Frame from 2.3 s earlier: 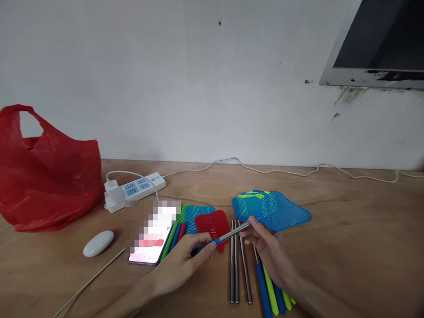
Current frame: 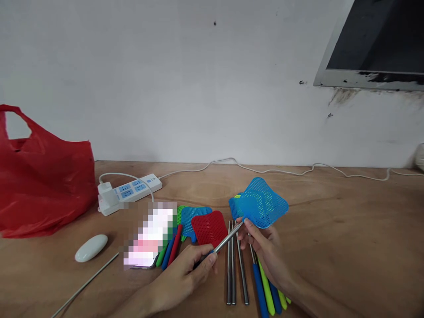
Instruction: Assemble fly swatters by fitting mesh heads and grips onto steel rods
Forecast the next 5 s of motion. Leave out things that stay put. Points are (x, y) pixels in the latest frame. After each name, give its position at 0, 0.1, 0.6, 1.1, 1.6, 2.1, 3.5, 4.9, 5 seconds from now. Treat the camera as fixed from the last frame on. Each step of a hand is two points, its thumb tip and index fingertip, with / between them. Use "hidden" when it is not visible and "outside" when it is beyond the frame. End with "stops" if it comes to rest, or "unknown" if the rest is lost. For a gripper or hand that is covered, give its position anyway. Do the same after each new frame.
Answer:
blue fly swatter: (231, 235) (230, 236) (247, 249) (244, 250) (248, 253) stops
steel rod: (241, 264) (241, 264) (241, 264) (241, 264) (241, 264) (235, 262) (235, 263) (246, 241) (249, 237)
left hand: (220, 253)/(215, 275) (220, 252)/(214, 276) (216, 252)/(210, 270) (215, 256)/(210, 273) (213, 253)/(208, 269) (213, 253)/(208, 268) (212, 255)/(209, 268) (186, 229)/(192, 224) (194, 232)/(203, 222)
right hand: (247, 220)/(239, 222) (245, 221)/(237, 223) (242, 214)/(243, 224) (250, 216)/(262, 229) (242, 234)/(238, 235) (243, 243)/(242, 246) (241, 239)/(244, 240) (245, 219)/(255, 230) (246, 216)/(255, 228)

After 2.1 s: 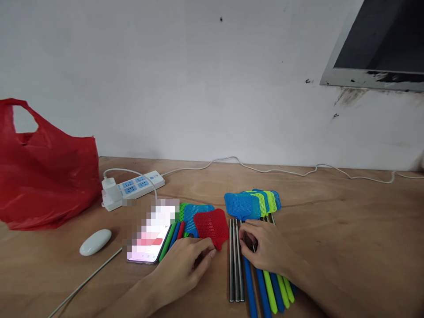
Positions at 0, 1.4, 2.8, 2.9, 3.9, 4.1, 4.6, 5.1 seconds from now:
steel rod: (239, 261) (239, 261) (251, 239) (254, 236) (244, 225) (243, 224) (240, 226) (241, 232)
red grip: (180, 235) (180, 235) hidden hidden (199, 250) (199, 249) (200, 253) (208, 256)
left hand: (215, 252)/(211, 266) (214, 253)/(212, 266) (188, 227)/(194, 222) (197, 230)/(206, 220) (218, 239)/(219, 251) (217, 242)/(219, 245) (221, 245)/(220, 254) (224, 246)/(224, 256)
right hand: (245, 242)/(244, 245) (243, 238)/(246, 240) (248, 218)/(258, 230) (249, 215)/(258, 227) (259, 209)/(250, 221) (257, 210)/(249, 221) (245, 217)/(242, 220) (238, 227)/(235, 230)

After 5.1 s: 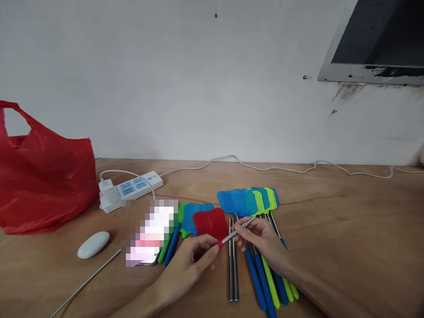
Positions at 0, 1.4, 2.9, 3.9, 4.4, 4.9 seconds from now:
red mesh swatter head: (211, 224) (208, 243) (205, 245) (200, 218) (202, 225) (206, 223)
blue mesh swatter head: (192, 216) (196, 217) (193, 217) (195, 228) stops
steel rod: (238, 231) (259, 215) (257, 217) (240, 242) (242, 253) (248, 253)
red grip: (205, 256) (280, 264) (280, 268) (285, 276) (289, 285) (291, 285)
left hand: (222, 245)/(223, 254) (211, 260)/(213, 226) (211, 235)/(199, 229) (193, 210)/(185, 216) (198, 215)/(187, 221) (199, 214)/(193, 218)
right hand: (236, 225)/(233, 228) (257, 201)/(253, 220) (255, 204)/(252, 224) (233, 236)/(230, 242) (230, 245)/(228, 257) (232, 242)/(225, 244)

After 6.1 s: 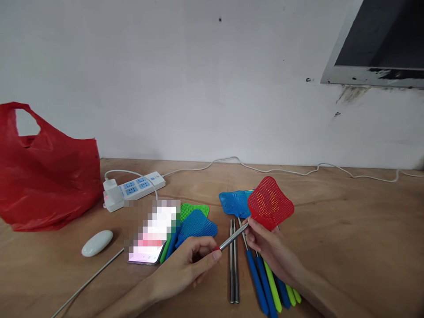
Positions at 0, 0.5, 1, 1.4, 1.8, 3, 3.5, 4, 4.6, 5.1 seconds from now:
red mesh swatter head: (270, 203) (270, 216) (274, 206) (276, 197) (284, 194) (261, 198) (258, 186) (245, 197) (250, 203) (250, 203)
steel rod: (234, 236) (233, 245) (235, 239) (237, 233) (241, 231) (230, 232) (262, 225) (261, 234) (261, 239) hidden
red grip: (202, 262) (202, 271) (195, 277) (193, 277) (197, 267) (206, 270) (273, 282) (283, 284) stops
left hand: (226, 251)/(214, 268) (227, 254)/(216, 274) (225, 250)/(212, 275) (222, 249)/(212, 275) (223, 251)/(218, 275) (224, 249)/(219, 274) (226, 254)/(218, 280) (226, 259)/(213, 285) (221, 254)/(207, 274) (216, 254)/(209, 271)
right hand: (250, 218)/(247, 224) (242, 232)/(241, 236) (251, 219)/(252, 223) (262, 207)/(257, 212) (274, 201)/(268, 207) (248, 220)/(242, 222) (258, 203)/(255, 211) (249, 211)/(258, 220) (249, 220)/(254, 227) (238, 247)/(243, 250)

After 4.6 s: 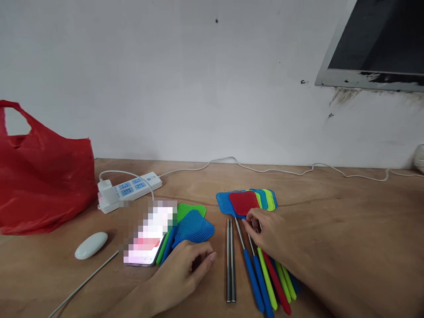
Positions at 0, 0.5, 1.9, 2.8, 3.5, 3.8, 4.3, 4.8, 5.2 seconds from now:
blue mesh swatter head: (194, 229) (194, 229) (194, 229) (194, 229) (194, 229) (194, 229) (194, 229) (208, 231) (206, 231)
steel rod: (233, 261) (234, 262) (248, 237) (251, 225) (242, 225) (238, 225) (233, 229) (254, 218) (261, 220)
blue grip: (168, 247) (168, 247) hidden (192, 241) (202, 255) (202, 253) (202, 251) (233, 263) (247, 260)
left hand: (218, 254)/(204, 275) (213, 254)/(206, 272) (187, 231)/(189, 219) (203, 242)/(209, 239) (216, 252)/(219, 251) (216, 249)/(218, 250) (217, 246)/(217, 248) (207, 240)/(212, 229) (205, 246)/(201, 220)
right hand: (246, 220)/(250, 227) (235, 247)/(240, 250) (244, 227)/(254, 233) (249, 213)/(253, 223) (241, 224)/(238, 224) (250, 211)/(239, 220) (240, 222)/(232, 227) (253, 208)/(249, 219) (258, 209)/(258, 224)

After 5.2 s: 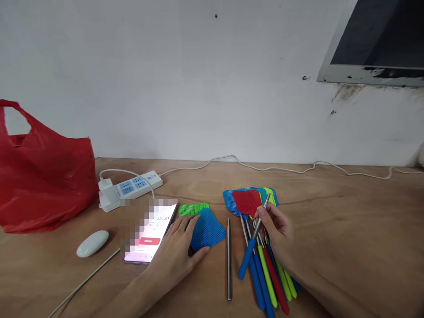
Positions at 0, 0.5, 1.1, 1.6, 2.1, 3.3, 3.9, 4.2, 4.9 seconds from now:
blue mesh swatter head: (207, 229) (206, 233) (203, 218) (199, 216) (198, 218) (217, 202) (260, 194) (265, 200) (273, 204)
steel rod: (261, 218) (256, 222) (239, 258) (239, 250) (241, 250) (246, 240) (237, 230) (230, 235) (234, 238)
blue grip: (246, 259) (244, 265) (294, 293) (294, 291) (292, 292) (280, 287) (210, 275) (201, 266) (201, 268)
left hand: (205, 244)/(201, 218) (202, 229)/(202, 225) (206, 224)/(201, 215) (201, 221)/(189, 205) (198, 216)/(187, 212) (193, 214)/(192, 203) (221, 247)/(213, 266) (223, 249)/(215, 267) (225, 251)/(212, 273)
right hand: (259, 208)/(258, 222) (254, 214)/(245, 223) (228, 256)/(227, 278) (230, 243)/(228, 264) (229, 243)/(225, 260) (234, 224)/(234, 235) (245, 215)/(239, 216) (242, 219)/(237, 223) (247, 224)/(246, 224)

